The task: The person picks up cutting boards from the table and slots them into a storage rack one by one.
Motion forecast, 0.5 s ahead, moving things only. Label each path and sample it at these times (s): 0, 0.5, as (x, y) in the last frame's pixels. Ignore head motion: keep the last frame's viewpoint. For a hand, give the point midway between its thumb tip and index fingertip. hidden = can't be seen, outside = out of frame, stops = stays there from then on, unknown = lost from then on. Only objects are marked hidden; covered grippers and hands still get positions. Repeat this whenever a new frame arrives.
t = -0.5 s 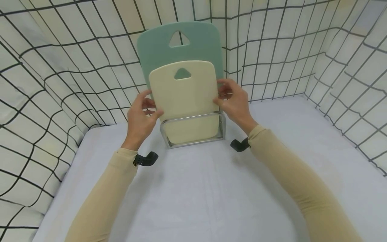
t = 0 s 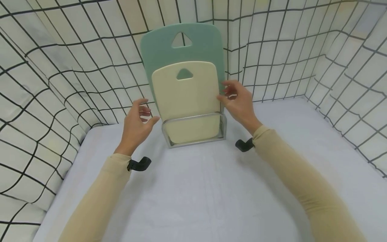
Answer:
left hand: (146, 109) (139, 121)

